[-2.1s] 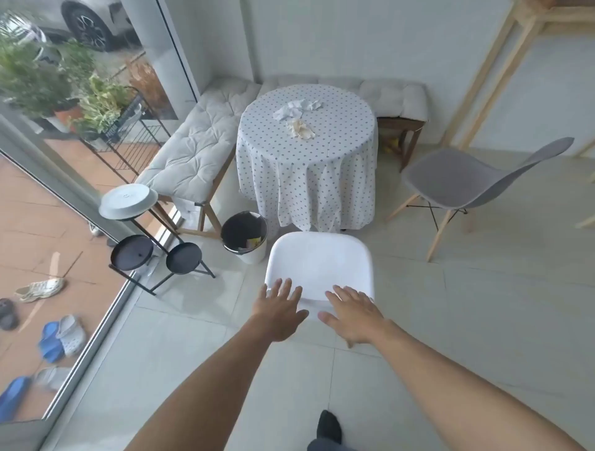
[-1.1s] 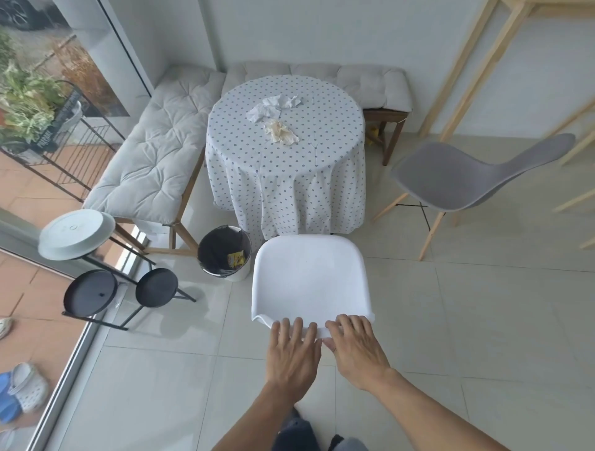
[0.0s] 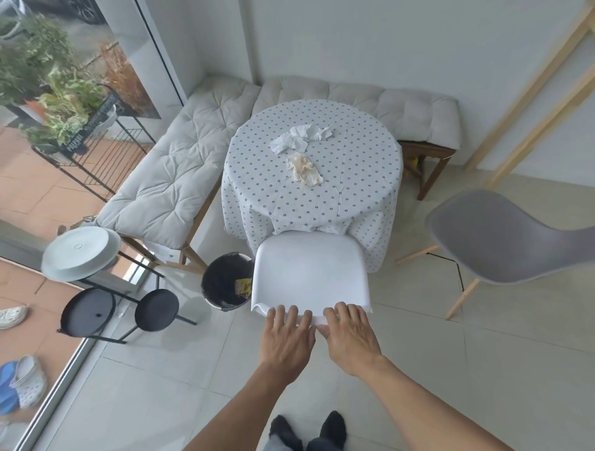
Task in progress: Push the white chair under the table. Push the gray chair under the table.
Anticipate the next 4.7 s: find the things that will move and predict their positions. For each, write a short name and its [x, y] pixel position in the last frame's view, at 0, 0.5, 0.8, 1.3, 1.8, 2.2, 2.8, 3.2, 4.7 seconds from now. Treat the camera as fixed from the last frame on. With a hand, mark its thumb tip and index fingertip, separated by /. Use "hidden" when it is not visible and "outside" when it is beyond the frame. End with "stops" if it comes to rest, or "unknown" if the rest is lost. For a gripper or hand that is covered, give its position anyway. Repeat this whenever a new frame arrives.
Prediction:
white chair: [311, 276] [307, 247] [306, 244] [316, 255] stops
gray chair: [507, 239] [507, 239] [507, 239] [507, 239] [507, 239] [507, 239] [507, 239] [507, 239] [467, 206]
left hand: [309, 326]/[302, 317] [301, 273]/[297, 266] [308, 262]/[304, 258] [374, 231]/[367, 212] [540, 221]/[523, 195] [594, 205]/[576, 182] outside/[584, 190] outside outside/[578, 204]
right hand: [322, 324]/[331, 321] [313, 272]/[322, 270] [315, 261]/[324, 259] [391, 235]/[400, 223] [571, 219]/[578, 201] outside outside outside outside/[578, 191]

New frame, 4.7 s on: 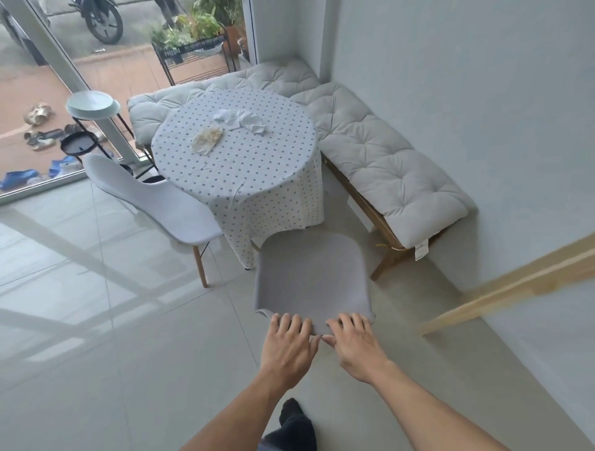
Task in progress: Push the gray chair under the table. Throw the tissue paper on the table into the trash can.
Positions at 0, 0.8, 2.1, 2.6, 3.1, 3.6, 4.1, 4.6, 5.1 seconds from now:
gray chair: [313, 282] [310, 235] [306, 225] stops
stained crumpled tissue: [207, 139] [207, 139] [207, 139] [207, 139] [207, 139] [207, 139] [210, 130] [229, 114] [198, 113]
larger white tissue: [229, 118] [229, 118] [229, 118] [229, 118] [229, 118] [229, 118] [229, 118] [238, 121] [200, 120]
smaller white tissue: [253, 124] [253, 124] [253, 124] [253, 124] [253, 124] [253, 124] [257, 128] [254, 132] [222, 123]
left hand: [316, 335]/[303, 332] [334, 250]/[323, 257] [290, 200]/[270, 192] [217, 169]/[202, 159] [198, 135]/[188, 125] [207, 143]/[217, 123] [200, 128]/[204, 131] [233, 122]/[235, 113] [188, 119]/[192, 120]
right hand: [326, 333]/[333, 329] [342, 250]/[342, 247] [312, 195]/[308, 181] [246, 169]/[252, 155] [232, 133]/[239, 123] [256, 130]/[247, 114] [257, 135]/[252, 124] [256, 134]/[252, 131] [224, 123]/[221, 118]

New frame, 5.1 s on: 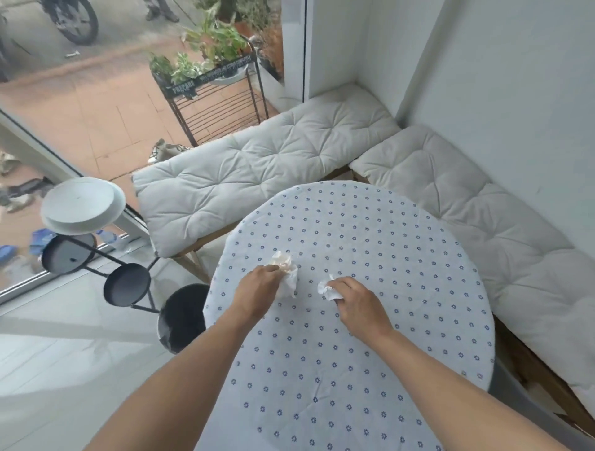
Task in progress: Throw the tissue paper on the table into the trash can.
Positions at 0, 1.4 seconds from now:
stained crumpled tissue: [282, 268] [182, 317]
larger white tissue: [288, 281] [188, 325]
smaller white tissue: [329, 288] [202, 317]
left hand: [268, 285]/[275, 285] [181, 330]/[184, 310]
right hand: [340, 298]/[331, 285] [193, 332]/[200, 312]

